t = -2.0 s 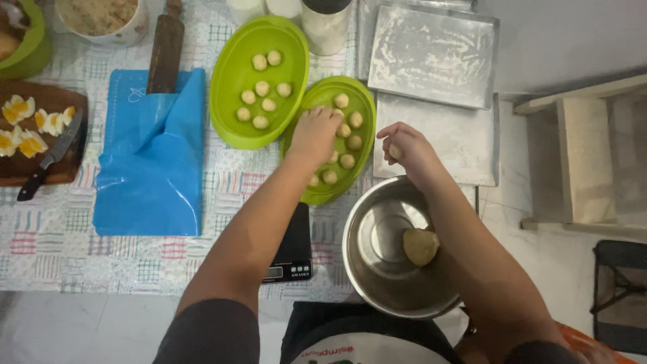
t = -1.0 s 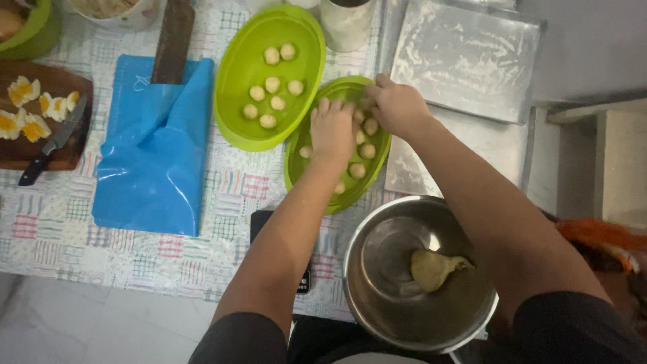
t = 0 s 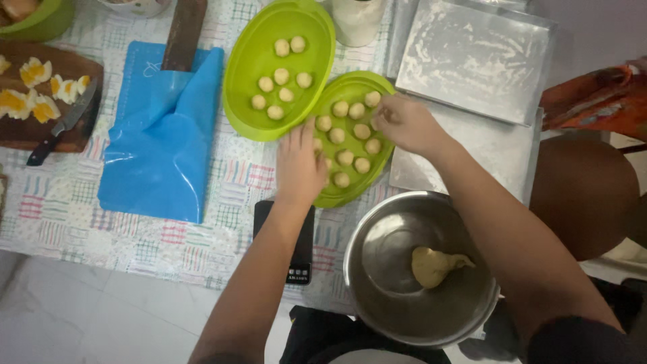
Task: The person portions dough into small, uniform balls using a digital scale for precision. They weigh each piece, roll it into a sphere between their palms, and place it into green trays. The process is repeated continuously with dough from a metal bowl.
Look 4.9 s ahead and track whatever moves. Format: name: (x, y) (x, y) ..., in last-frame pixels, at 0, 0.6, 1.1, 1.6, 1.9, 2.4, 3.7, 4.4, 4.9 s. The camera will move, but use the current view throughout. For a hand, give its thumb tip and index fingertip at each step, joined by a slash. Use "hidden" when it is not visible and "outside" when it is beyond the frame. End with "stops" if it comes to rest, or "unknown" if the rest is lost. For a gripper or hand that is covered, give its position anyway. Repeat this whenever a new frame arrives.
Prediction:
large lump of dough: (433, 266) (433, 266) (433, 266) (433, 266) (433, 266) (433, 266) (433, 266) (424, 252) (440, 272)
left hand: (324, 157)/(311, 116) (308, 150)/(306, 137) (309, 153)/(305, 140) (313, 159)/(313, 141) (314, 155)/(318, 130) (334, 114)/(341, 88) (331, 153)/(330, 123) (438, 285)/(438, 246) (454, 300)/(441, 277)
right hand: (378, 124)/(381, 115) (332, 114)/(331, 102) (330, 111)/(326, 96) (343, 103)/(338, 88) (342, 90)/(341, 82) (363, 111)/(346, 94) (370, 119)/(369, 102) (435, 272)/(429, 249) (442, 293)/(445, 279)

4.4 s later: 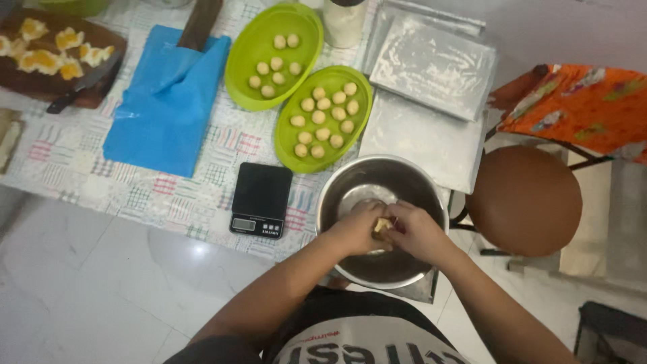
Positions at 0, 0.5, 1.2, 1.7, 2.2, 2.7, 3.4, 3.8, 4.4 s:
large lump of dough: (382, 226) (392, 233) (366, 263) (356, 257) (373, 225) (362, 225) stops
left hand: (390, 249)/(391, 214) (397, 246)/(388, 228) (382, 250)/(384, 241) (368, 256)/(369, 267) (381, 237)/(374, 229) (363, 187)/(379, 183) (211, 205)/(247, 173) (196, 208)/(235, 174) (218, 182)/(246, 170)
right hand: (386, 234)/(382, 214) (386, 237)/(389, 224) (390, 268)/(375, 241) (489, 181)/(479, 188) (480, 172)/(484, 208) (371, 214)/(365, 188) (166, 240)/(139, 186) (166, 266)/(148, 204) (196, 266)/(183, 208)

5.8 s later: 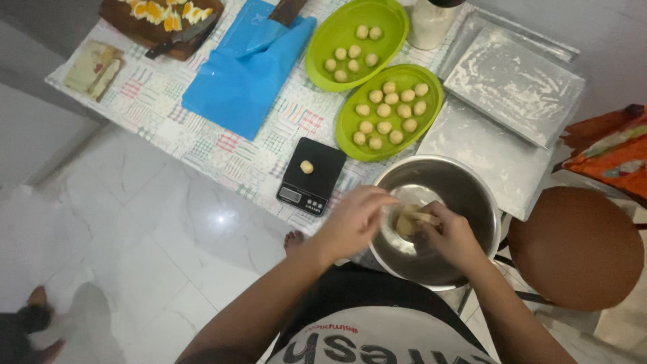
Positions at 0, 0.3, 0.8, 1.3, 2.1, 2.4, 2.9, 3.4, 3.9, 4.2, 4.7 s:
large lump of dough: (409, 221) (426, 232) (430, 222) (422, 238) (408, 235) stops
tiny scrap of dough: hidden hidden (467, 222) (571, 152) (332, 207) (322, 186) (307, 150) (307, 150) (307, 150) (307, 150) (302, 152)
left hand: (384, 216)/(400, 200) (433, 246)/(434, 220) (433, 230)/(430, 226) (419, 228)/(430, 211) (322, 202)/(333, 196) (281, 193)/(292, 185) (236, 179)/(247, 172) (239, 168)/(249, 164) stops
right hand: (420, 225)/(421, 214) (436, 242)/(434, 222) (463, 226)/(459, 216) (582, 166)/(584, 164) (323, 219)/(320, 204) (306, 187)/(302, 176) (328, 151)/(329, 136) (320, 144)/(318, 139) (313, 147)/(313, 133) (321, 144)/(323, 134) (288, 154)/(300, 139)

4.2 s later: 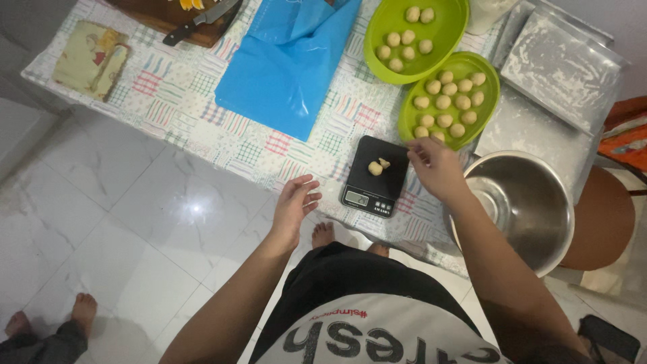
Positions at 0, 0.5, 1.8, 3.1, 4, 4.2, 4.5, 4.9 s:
tiny scrap of dough: (384, 163) (385, 164) (385, 167) hidden (383, 177) hidden hidden hidden
left hand: (305, 185)/(311, 178) (308, 184)/(312, 176) (316, 203)/(314, 194) (379, 209)/(389, 176) (314, 197)/(303, 175) (317, 201)/(307, 180) (346, 168)/(351, 154) (470, 184)/(492, 138)
right hand: (409, 155)/(408, 144) (374, 168)/(385, 151) (379, 167)/(389, 141) (430, 123)/(454, 90) (376, 181)/(382, 164) (371, 187)/(375, 172) (371, 179)/(372, 167) (488, 153)/(490, 111)

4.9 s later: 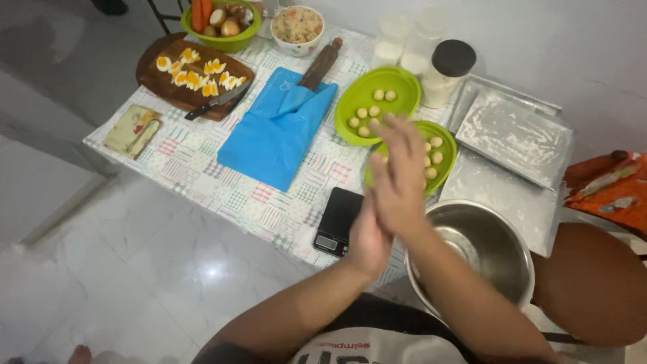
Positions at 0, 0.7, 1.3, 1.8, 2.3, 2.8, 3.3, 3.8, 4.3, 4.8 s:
left hand: (363, 190)/(389, 160) (377, 192)/(421, 147) (406, 230)/(431, 188) (386, 217)/(417, 166) (372, 199)/(422, 157) (287, 152)/(340, 126) (285, 129)/(333, 97) (260, 134)/(267, 92) (339, 189)/(363, 135) (411, 329)/(394, 258)
right hand: (373, 165)/(373, 136) (426, 346)/(390, 257) (438, 275)/(413, 219) outside/(397, 311) (336, 286)/(306, 218) (298, 203)/(279, 170) (259, 262)/(240, 186) (399, 146)/(339, 120) (420, 334)/(396, 210) (442, 355)/(407, 279)

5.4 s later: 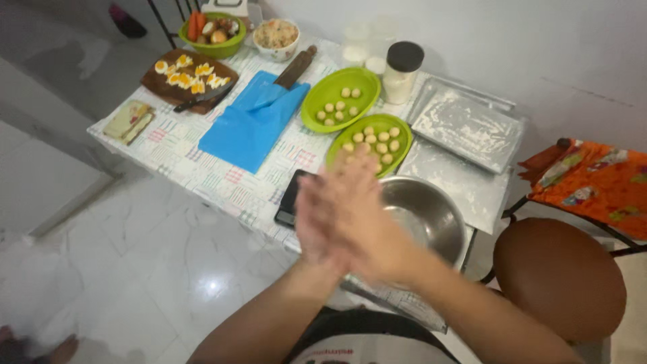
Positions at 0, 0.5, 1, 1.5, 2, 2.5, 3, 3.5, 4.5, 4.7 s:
large lump of dough: (379, 242) (379, 242) (379, 242) (379, 242) (379, 242) (379, 242) (379, 242) (379, 242) (390, 235) (399, 232)
small dough ball: hidden (352, 214) (308, 183) (284, 125) (298, 145) (349, 103) (354, 88) (346, 87) (357, 88) (357, 88)
left hand: (307, 187)/(346, 153) (291, 167)/(322, 140) (267, 127)/(284, 105) (291, 146)/(292, 107) (270, 150)/(267, 102) (244, 150)/(251, 129) (258, 133)/(267, 115) (270, 116)/(278, 99) (386, 224)/(402, 193) (410, 231)/(421, 220)
right hand: (321, 245)/(313, 176) (401, 198)/(344, 146) (303, 203)/(295, 163) (327, 120)/(296, 119) (301, 141)/(296, 136) (353, 100)/(348, 101) (354, 95)/(358, 86) (353, 90)/(350, 81) (387, 240)/(399, 224) (401, 235)/(412, 215)

